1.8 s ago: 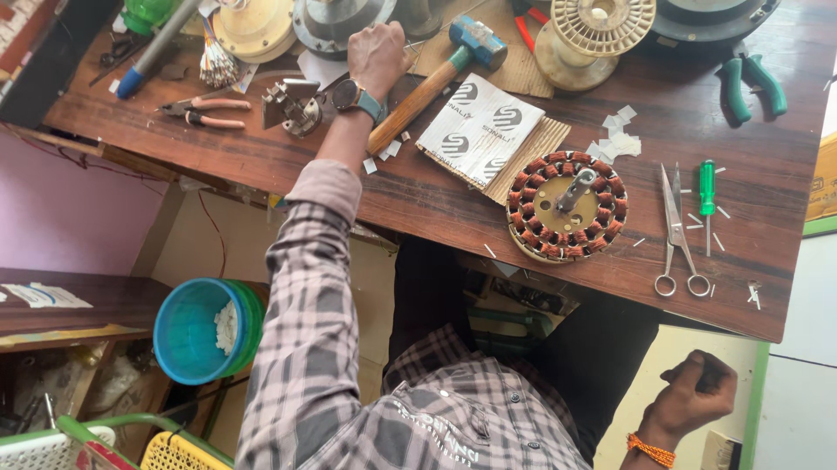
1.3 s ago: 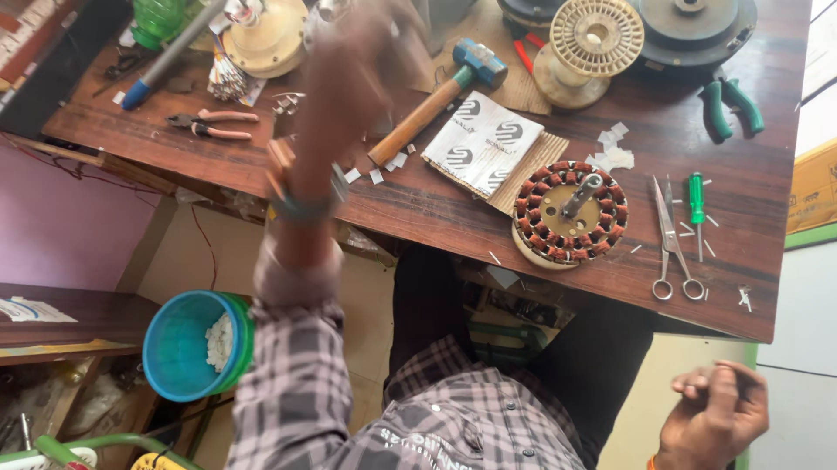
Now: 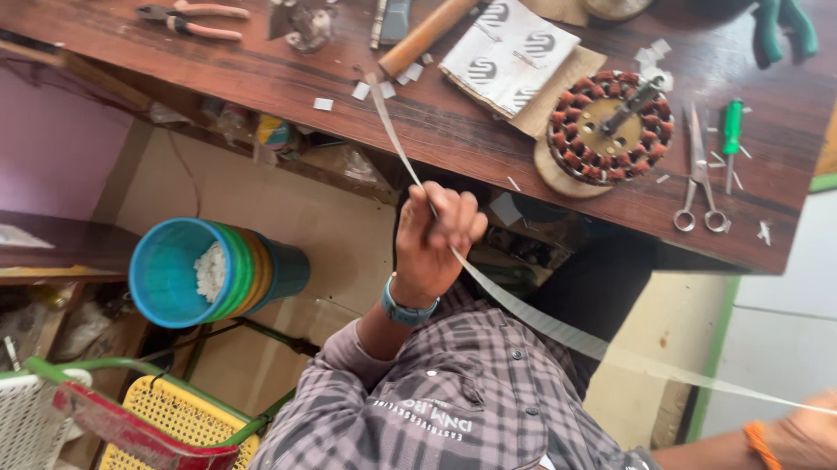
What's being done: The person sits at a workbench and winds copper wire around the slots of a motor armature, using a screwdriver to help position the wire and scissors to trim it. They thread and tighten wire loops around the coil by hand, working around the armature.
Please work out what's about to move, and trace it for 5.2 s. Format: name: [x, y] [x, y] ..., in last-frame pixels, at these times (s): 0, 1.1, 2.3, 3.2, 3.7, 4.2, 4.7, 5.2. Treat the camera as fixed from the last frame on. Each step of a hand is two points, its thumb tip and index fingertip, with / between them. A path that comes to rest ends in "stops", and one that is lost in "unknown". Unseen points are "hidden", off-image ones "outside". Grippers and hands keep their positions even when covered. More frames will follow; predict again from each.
long white insulation strip: [523, 311] [575, 283] [543, 312] [698, 243] [734, 257] [726, 234] [682, 251] [655, 188]
left hand: [406, 192]/[442, 212] [581, 254]/[596, 244] [567, 252]/[576, 244] [545, 296]/[564, 290] [518, 261]/[527, 264] [523, 252]/[530, 256] [461, 236]/[499, 247] [604, 245]/[622, 242]
right hand: outside [592, 259]/[583, 250] [561, 281]/[557, 276] outside/[673, 466] outside [691, 463]/outside outside [602, 261]/[596, 260]

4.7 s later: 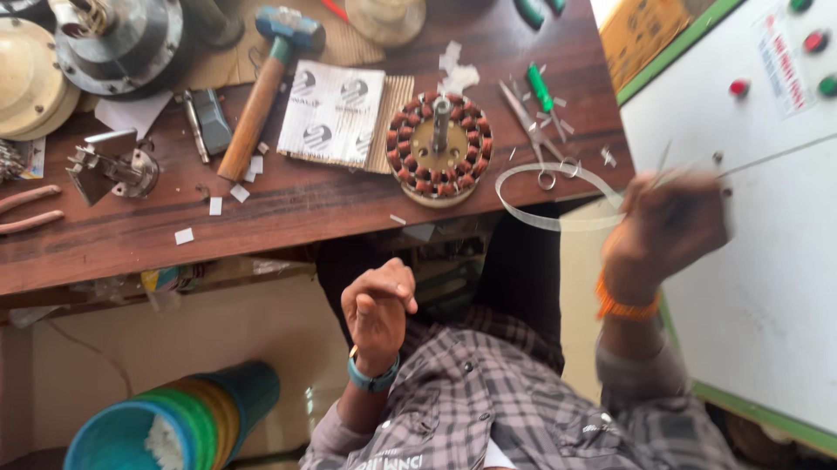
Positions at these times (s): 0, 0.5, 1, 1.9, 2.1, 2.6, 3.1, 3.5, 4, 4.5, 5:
long white insulation strip: [543, 219] [501, 174] [500, 182] [507, 321] [496, 322] [602, 278] [546, 273] [514, 253] [545, 251] [528, 262] [536, 276]
steel scissors: [536, 133] [536, 133] [536, 133] [536, 133] [536, 133] [536, 133] [536, 142] [567, 181] [567, 333] [516, 309] [524, 327]
left hand: [365, 301]/[405, 289] [486, 243]/[499, 232] [499, 249]/[492, 209] [507, 257]/[509, 229] [499, 250]/[501, 221] [483, 279]/[506, 261] [505, 298]/[512, 293] [480, 286]/[491, 285] [514, 274]/[522, 268] [493, 285]/[496, 286] [512, 314]/[533, 296]
right hand: [659, 177]/[658, 195] [498, 250]/[494, 250] [505, 264]/[498, 259] [517, 276]/[516, 264] [510, 271]/[508, 262] [515, 277]/[517, 268] [551, 177]/[566, 160] [583, 217]/[591, 167] [567, 385]/[554, 356] [523, 360]/[525, 335] [564, 407]/[534, 391]

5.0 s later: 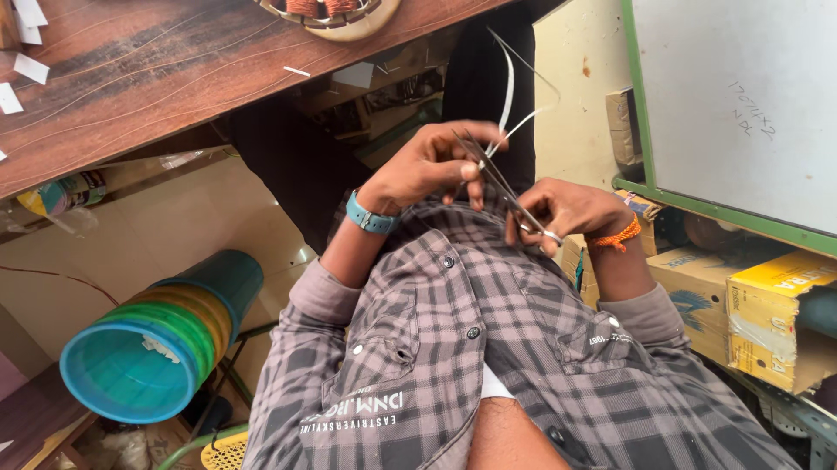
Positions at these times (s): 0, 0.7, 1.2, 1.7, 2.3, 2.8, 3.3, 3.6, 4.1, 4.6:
long white insulation strip: [510, 111] [460, 130] [462, 142] [462, 138] [450, 164] [446, 151] [455, 165] [445, 167] stops
steel scissors: [497, 180] [652, 90] [529, 12] [566, 31] [551, 80] [534, 83] [546, 52] [535, 57] [526, 70] [531, 83]
left hand: [480, 169]/[507, 139] [454, 160]/[468, 157] [438, 91]/[453, 78] [439, 66]/[452, 62] [441, 101]/[447, 88] [439, 97]/[445, 89] [451, 102]/[457, 74] [428, 90]/[425, 57] [420, 86]/[407, 51] [424, 91]/[385, 42]
right hand: [545, 259]/[512, 243] [558, 174]/[543, 122] [465, 85]/[455, 54] [474, 72]/[487, 55] [455, 104]/[477, 98] [449, 110]/[465, 96] [457, 109]/[483, 38] [440, 107]/[458, 47] [428, 113]/[460, 41] [439, 106]/[480, 67]

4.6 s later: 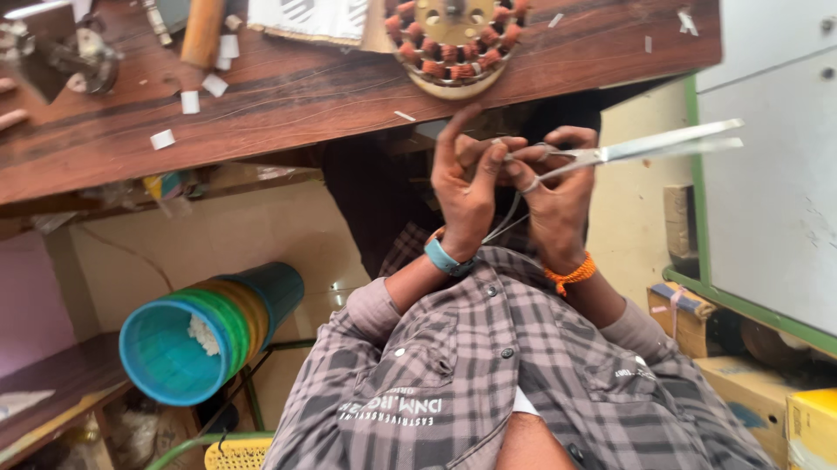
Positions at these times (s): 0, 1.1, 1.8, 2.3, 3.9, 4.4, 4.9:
long white insulation strip: [506, 215] hidden outside outside outside stops
steel scissors: [599, 154] [480, 154] [304, 72] [304, 58] [276, 32] stops
left hand: [502, 149]/[477, 106] outside [249, 32]/[262, 37] [249, 9]/[258, 17] outside unknown
right hand: [511, 164]/[552, 138] [485, 218]/[450, 165] [336, 148]/[323, 120] [325, 133]/[334, 125] unknown

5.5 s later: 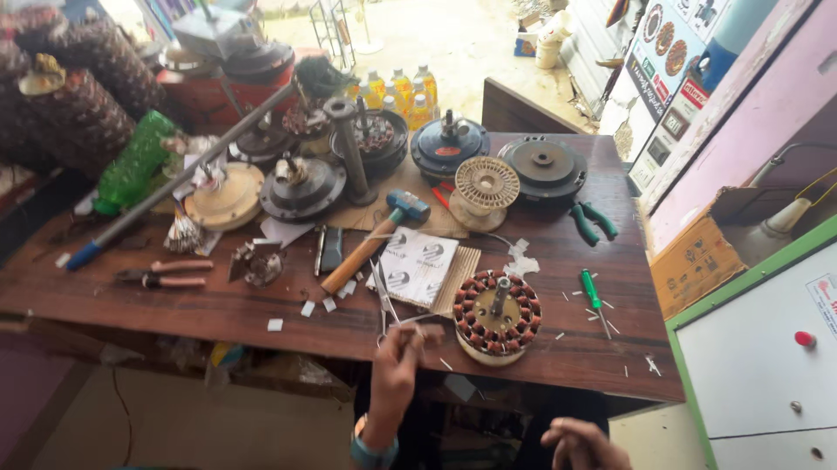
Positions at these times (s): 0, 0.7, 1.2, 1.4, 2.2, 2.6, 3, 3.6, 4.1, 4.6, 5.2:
copper-wound motor armature: [497, 313] [496, 319] [503, 318] [512, 328] stops
short white insulation piece: hidden hidden hidden [467, 413] [449, 279] [501, 266] [505, 275] [507, 277] [511, 277] [524, 292] [531, 294]
left hand: [418, 335]/[425, 331] [434, 332]/[444, 328] [462, 383]/[464, 384] [461, 403]/[466, 406] [449, 278]/[454, 274] [497, 262]/[504, 261] [500, 266]/[503, 265] [504, 269]/[506, 266] [509, 276]/[513, 270] [519, 287]/[523, 277] [534, 299]/[539, 290]
right hand: [559, 409]/[543, 395] [604, 399]/[593, 390] [572, 315]/[567, 290] [569, 300]/[555, 290] [541, 294]/[541, 282] [528, 296]/[528, 293] [521, 300]/[522, 299] [519, 299]/[520, 299] [534, 303]/[534, 300] [538, 309]/[535, 302] [547, 315]/[540, 303]

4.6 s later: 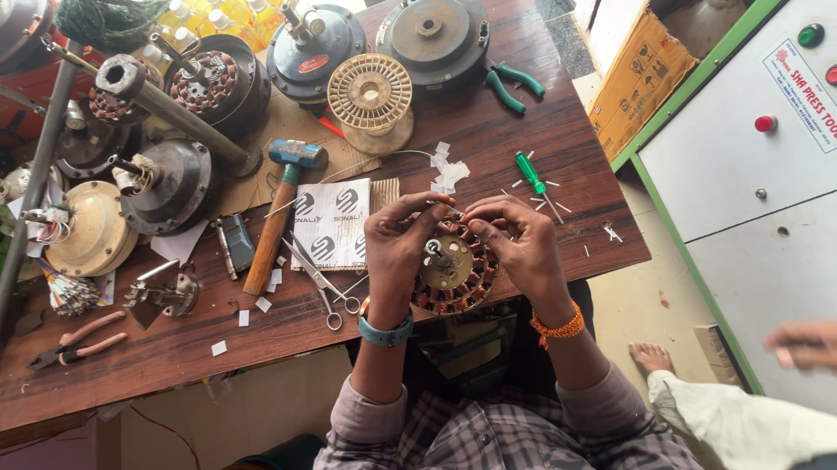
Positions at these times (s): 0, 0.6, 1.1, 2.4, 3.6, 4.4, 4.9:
short white insulation piece: [451, 210] [461, 207] [466, 199] [431, 182] [420, 181] [445, 182] [424, 184]
left hand: [443, 210]/[444, 196] [463, 215]/[466, 202] [466, 210]/[467, 195] [439, 197]/[442, 185] [430, 189]/[431, 179] [448, 192]/[454, 182] [430, 192]/[435, 184]
right hand: [472, 223]/[468, 214] [486, 221]/[477, 208] [484, 217]/[481, 211] [488, 199]/[474, 190] [483, 168]/[479, 170] [460, 192]/[456, 194] [444, 199]/[442, 194]

